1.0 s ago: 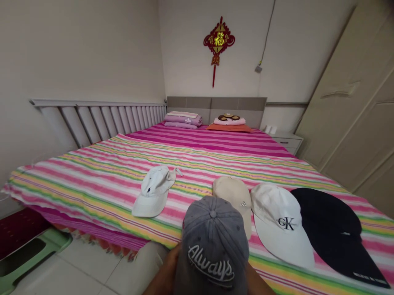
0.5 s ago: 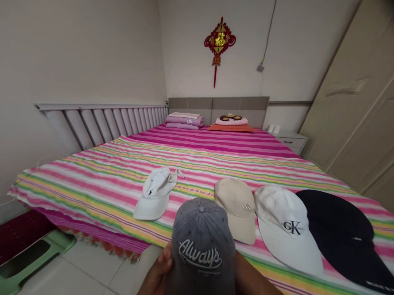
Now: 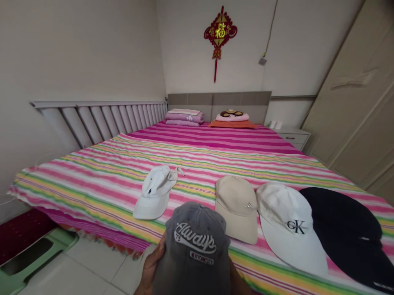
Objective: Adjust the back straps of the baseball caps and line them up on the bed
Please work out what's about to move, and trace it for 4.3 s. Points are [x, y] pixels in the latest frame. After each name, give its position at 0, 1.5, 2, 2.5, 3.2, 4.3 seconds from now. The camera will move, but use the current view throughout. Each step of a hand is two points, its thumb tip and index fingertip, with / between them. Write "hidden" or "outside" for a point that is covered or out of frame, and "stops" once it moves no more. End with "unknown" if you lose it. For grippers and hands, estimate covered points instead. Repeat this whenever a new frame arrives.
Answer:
gray "Always" baseball cap: [194, 248] [188, 234] [193, 191] [195, 199] [197, 201] [199, 204]
left hand: [168, 246]/[172, 236] [165, 227]/[171, 219] [175, 177]/[182, 174] [187, 186]/[185, 183] [189, 184]/[190, 183] [202, 188]/[203, 189]
right hand: [216, 253]/[213, 243] [214, 214]/[204, 212] [208, 178]/[208, 168] [206, 206]/[209, 192] [208, 218]/[208, 202] [193, 236]/[192, 225]

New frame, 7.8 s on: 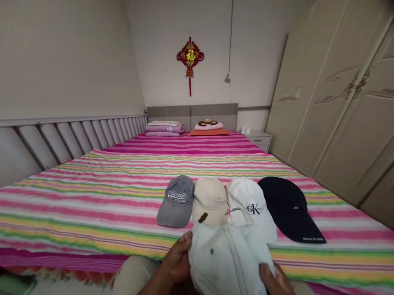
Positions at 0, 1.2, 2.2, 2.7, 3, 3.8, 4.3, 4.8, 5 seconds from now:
pale blue-white baseball cap: [231, 258] [214, 286] [219, 286] [214, 285] [204, 288] outside outside stops
left hand: [194, 242]/[197, 236] [205, 246]/[205, 239] [216, 244]/[217, 224] [205, 229]/[208, 221] [205, 228]/[211, 223] [208, 236]/[212, 223] [212, 244]/[218, 230] [216, 249]/[222, 233] [216, 249]/[222, 233]

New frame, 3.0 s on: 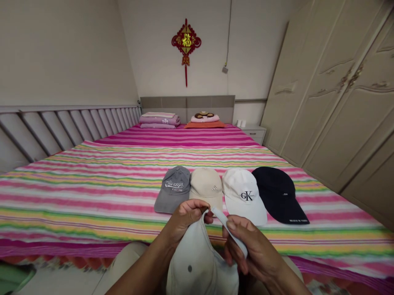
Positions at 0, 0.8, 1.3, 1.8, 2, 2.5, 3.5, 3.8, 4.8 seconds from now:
pale blue-white baseball cap: [201, 262] [202, 269] [204, 274] [205, 275] [205, 274] [206, 277] [208, 285] [208, 286] [205, 278]
left hand: [202, 211]/[208, 207] [205, 218]/[209, 207] [209, 225]/[215, 212] [212, 229]/[219, 215] [212, 229]/[218, 214] [213, 231]/[218, 214] [219, 237]/[217, 218] [219, 237]/[216, 218] [215, 233]/[210, 207]
right hand: [227, 219]/[226, 235] [221, 221]/[223, 235] [220, 224]/[223, 236] [221, 223]/[226, 238] [220, 222]/[228, 237] [220, 226]/[225, 237] [223, 231]/[225, 246] [225, 226]/[227, 238] [222, 232]/[226, 243]

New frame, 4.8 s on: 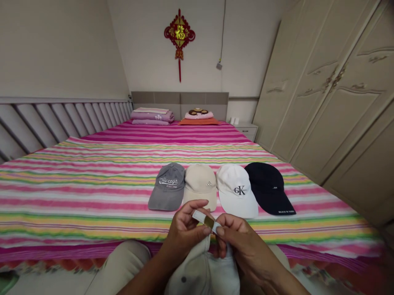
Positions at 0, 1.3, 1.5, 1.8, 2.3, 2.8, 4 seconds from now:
pale blue-white baseball cap: [201, 270] [204, 268] [205, 268] [205, 269] [207, 264] [207, 273] [208, 228]
left hand: [210, 227]/[205, 202] [214, 230]/[211, 210] [213, 229]/[210, 208] [214, 232]/[212, 211] [217, 212]/[219, 222] [218, 232]/[214, 235] [183, 209]/[189, 204]
right hand: [216, 226]/[221, 236] [218, 221]/[222, 234] [220, 222]/[220, 232] [220, 223]/[223, 235] [222, 221]/[226, 229] [221, 229]/[227, 235] [253, 198]/[235, 202]

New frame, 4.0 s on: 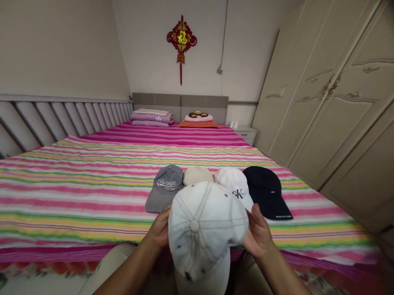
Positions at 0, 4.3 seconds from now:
pale blue-white baseball cap: [204, 232] [319, 173]
left hand: [180, 211]/[186, 207] [186, 185]/[195, 180]
right hand: [250, 202]/[232, 206] [331, 194]/[334, 187]

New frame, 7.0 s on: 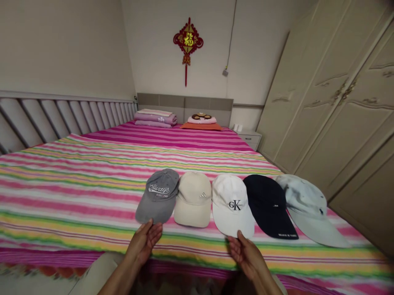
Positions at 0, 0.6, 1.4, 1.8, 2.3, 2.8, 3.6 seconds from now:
pale blue-white baseball cap: [308, 208] [308, 208] [308, 208] [307, 205] [301, 205] [299, 206] [297, 207]
left hand: [154, 221]/[153, 222] [163, 226]/[163, 229] [178, 224]/[177, 223] [178, 224]/[177, 223] [178, 224]/[177, 223] [178, 224]/[177, 226] [153, 224]/[151, 227]
right hand: [233, 228]/[233, 235] [238, 229]/[239, 240] [273, 229]/[276, 239] [318, 233]/[318, 236] [307, 232]/[314, 238] [303, 240]/[307, 240] [257, 232]/[260, 233]

